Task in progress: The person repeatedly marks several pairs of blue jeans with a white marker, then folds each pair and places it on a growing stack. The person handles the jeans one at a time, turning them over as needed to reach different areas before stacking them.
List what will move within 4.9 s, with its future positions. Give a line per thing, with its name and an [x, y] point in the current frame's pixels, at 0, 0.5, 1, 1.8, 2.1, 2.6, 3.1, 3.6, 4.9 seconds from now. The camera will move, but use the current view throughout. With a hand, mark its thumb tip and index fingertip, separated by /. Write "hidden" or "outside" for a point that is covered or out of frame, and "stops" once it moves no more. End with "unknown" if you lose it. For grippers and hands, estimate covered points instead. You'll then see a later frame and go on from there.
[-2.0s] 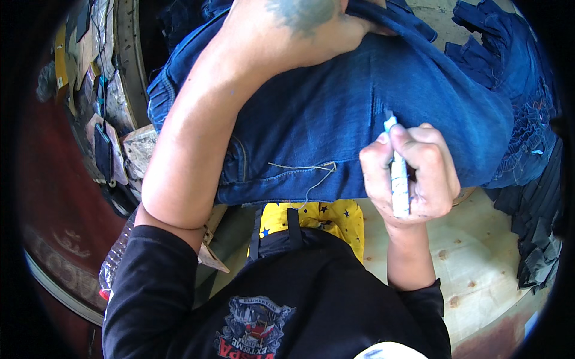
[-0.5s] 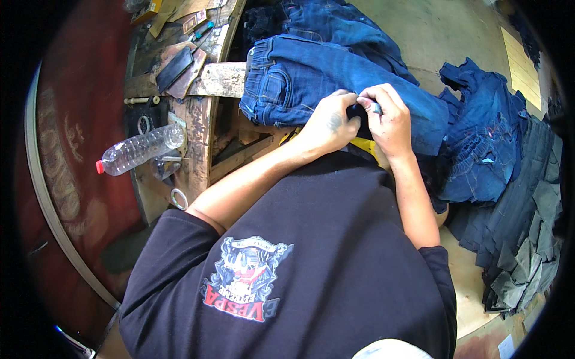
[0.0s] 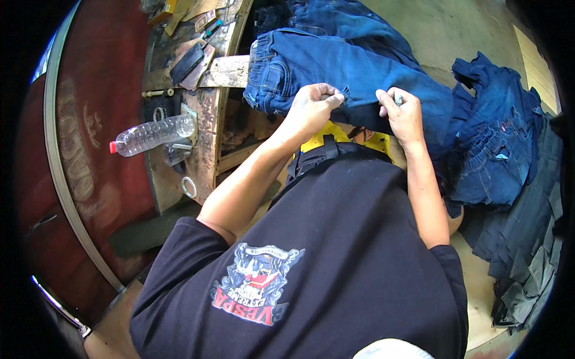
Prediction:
blue jeans: [352, 81] [354, 83] [357, 81] [349, 79] [351, 78] [350, 81] [348, 80] [393, 96] [403, 97]
white marker tool: [399, 100] [399, 102] [404, 102] [370, 115] [378, 117] [368, 125] hidden hidden [451, 76]
left hand: [344, 94]/[341, 102] [335, 94]/[334, 99] [349, 102]/[347, 105] [309, 114]/[354, 96] [308, 114]/[355, 95] [306, 116]/[354, 95] [350, 104]/[347, 106] [329, 65]/[305, 34] [368, 84]/[358, 93]
right hand: [376, 91]/[381, 108] [378, 94]/[383, 109] [383, 92]/[385, 106] [378, 116]/[378, 109] [378, 118]/[383, 113] [370, 128]/[376, 122] [443, 103]/[444, 91] [471, 147]/[472, 144] [440, 83]/[443, 83]

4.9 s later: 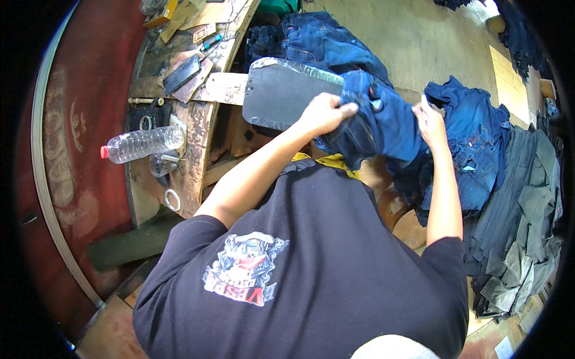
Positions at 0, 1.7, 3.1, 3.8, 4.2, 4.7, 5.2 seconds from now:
blue jeans: [382, 121] [343, 116] [351, 114] [354, 109] [356, 110] stops
white marker tool: [425, 102] [385, 118] [384, 122] [387, 122] [389, 122] [387, 124] [385, 125]
left hand: [353, 109]/[342, 116] [390, 99]/[386, 94] [393, 93]/[386, 91] stops
right hand: [414, 108]/[417, 108] [383, 109]/[385, 106] [383, 113]/[385, 110] [385, 112]/[388, 110] [386, 112]/[390, 108] [385, 116]/[387, 112] [384, 118]/[386, 114]

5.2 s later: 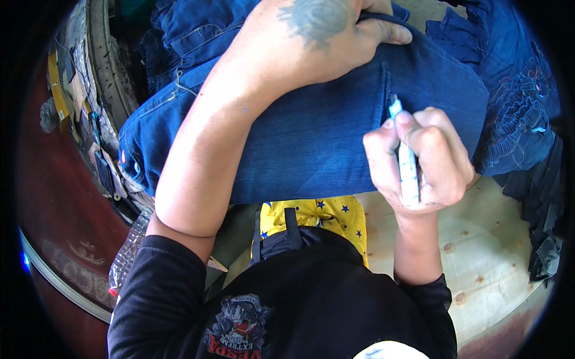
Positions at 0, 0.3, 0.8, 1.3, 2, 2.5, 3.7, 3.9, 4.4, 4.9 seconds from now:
blue jeans: [323, 127] [322, 127] [327, 128] [321, 158] [256, 158] [278, 133] [280, 144] [282, 149] [285, 150] [279, 150]
white marker tool: [405, 153] [404, 149] [411, 148] [486, 175] [445, 156] [455, 121] [459, 165] [462, 165] [460, 169] [467, 166]
left hand: [415, 37]/[391, 30] [407, 37]/[381, 27] [393, 35]/[370, 30] [394, 57]/[398, 34] [366, 145]/[363, 124] [369, 130]/[370, 144] [386, 141]/[380, 146] [371, 137]/[380, 157] [385, 157]/[387, 169] [375, 178]/[378, 181]
right hand: [396, 118]/[401, 122] [395, 113]/[400, 117] [400, 116]/[407, 118] [498, 143]/[485, 138] [416, 136]/[421, 129] [418, 117]/[429, 144] [421, 158]/[435, 171] [424, 159]/[436, 172] [421, 168]/[431, 176] [425, 168]/[438, 177]

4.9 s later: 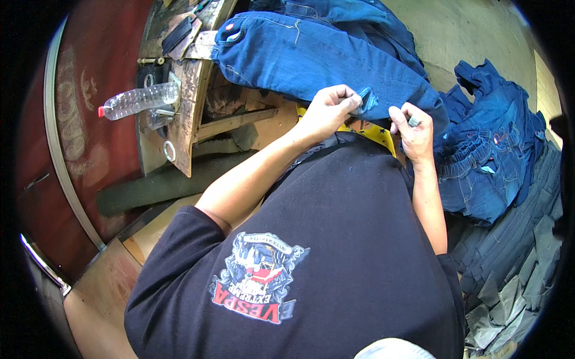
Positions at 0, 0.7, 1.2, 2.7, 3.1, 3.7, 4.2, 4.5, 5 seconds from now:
blue jeans: [328, 65] [326, 68] [325, 62] [295, 55] [306, 65] [304, 61] [310, 66] [297, 57] [288, 44]
white marker tool: [413, 122] [446, 126] hidden [330, 33] [343, 36] [414, 86] [279, 77] [278, 71] [289, 56]
left hand: [362, 98]/[362, 106] [272, 34]/[269, 28] [278, 64]/[277, 42] [225, 40]/[243, 41] [270, 36]/[283, 34] [266, 78]/[279, 56] [299, 54]/[319, 26] [308, 39]/[318, 27] [308, 25]/[306, 24]
right hand: [389, 110]/[395, 126] [440, 104]/[432, 104] [474, 91]/[484, 89] [312, 24]/[323, 20] [331, 22]/[337, 20] [407, 69]/[421, 71] [279, 69]/[283, 63] [284, 64]/[283, 58] [297, 47]/[293, 45]

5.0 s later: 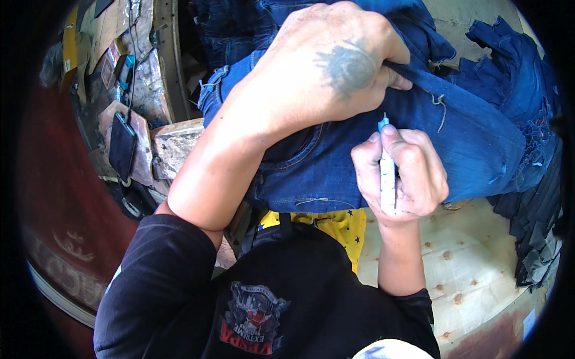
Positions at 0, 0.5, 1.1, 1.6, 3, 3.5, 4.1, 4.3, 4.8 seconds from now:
blue jeans: [368, 130] [368, 131] [374, 129] [374, 130] [375, 131] [374, 134] [372, 136] [374, 158] [380, 137]
white marker tool: [387, 167] [387, 170] [389, 167] [394, 177] [402, 170] [404, 171] [407, 179] [455, 217] [416, 173]
left hand: [399, 79]/[386, 71] [400, 78]/[388, 71] [399, 76]/[394, 68] [394, 76]/[390, 66] [403, 77]/[391, 70] [401, 79]/[389, 71] [406, 77]/[392, 67] [414, 111]/[412, 49] [415, 79]/[403, 61]
right hand: [388, 132]/[389, 138] [384, 138]/[385, 142] [386, 140]/[393, 136] [388, 144]/[394, 146] [398, 140]/[404, 150] [400, 139]/[404, 145] [402, 146]/[411, 154] [453, 212]/[477, 197] [407, 136]/[413, 142]

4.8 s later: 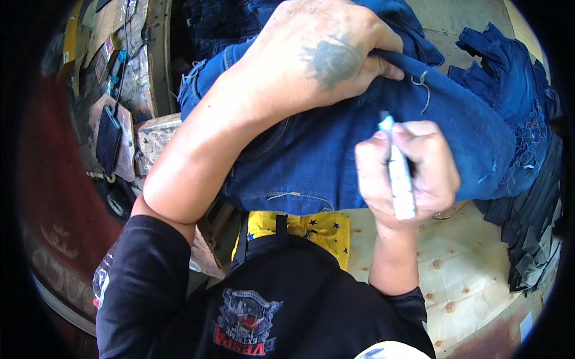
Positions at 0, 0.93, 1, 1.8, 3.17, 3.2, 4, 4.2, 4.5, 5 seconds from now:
blue jeans: [355, 127] [348, 120] [346, 121] [346, 120] [356, 122] [356, 122] [354, 123] [357, 124] stops
white marker tool: [397, 168] [390, 163] [385, 159] [390, 169] [396, 167] [395, 162] [397, 171] [393, 173] [396, 176] [399, 174]
left hand: [393, 70]/[381, 53] [389, 57]/[375, 50] [390, 55]/[375, 47] [389, 59]/[374, 54] [385, 59]/[372, 44] [386, 60]/[373, 44] [392, 63]/[373, 47] [392, 60]/[371, 46] [394, 69]/[375, 53] [391, 64]/[372, 51]
right hand: [386, 130]/[392, 135] [376, 128]/[382, 137] [380, 126]/[385, 135] [381, 134]/[389, 138] [386, 130]/[392, 137] [388, 129]/[394, 136] [391, 133]/[396, 139] [385, 135]/[393, 139] [389, 133]/[396, 143] [390, 135]/[399, 146]

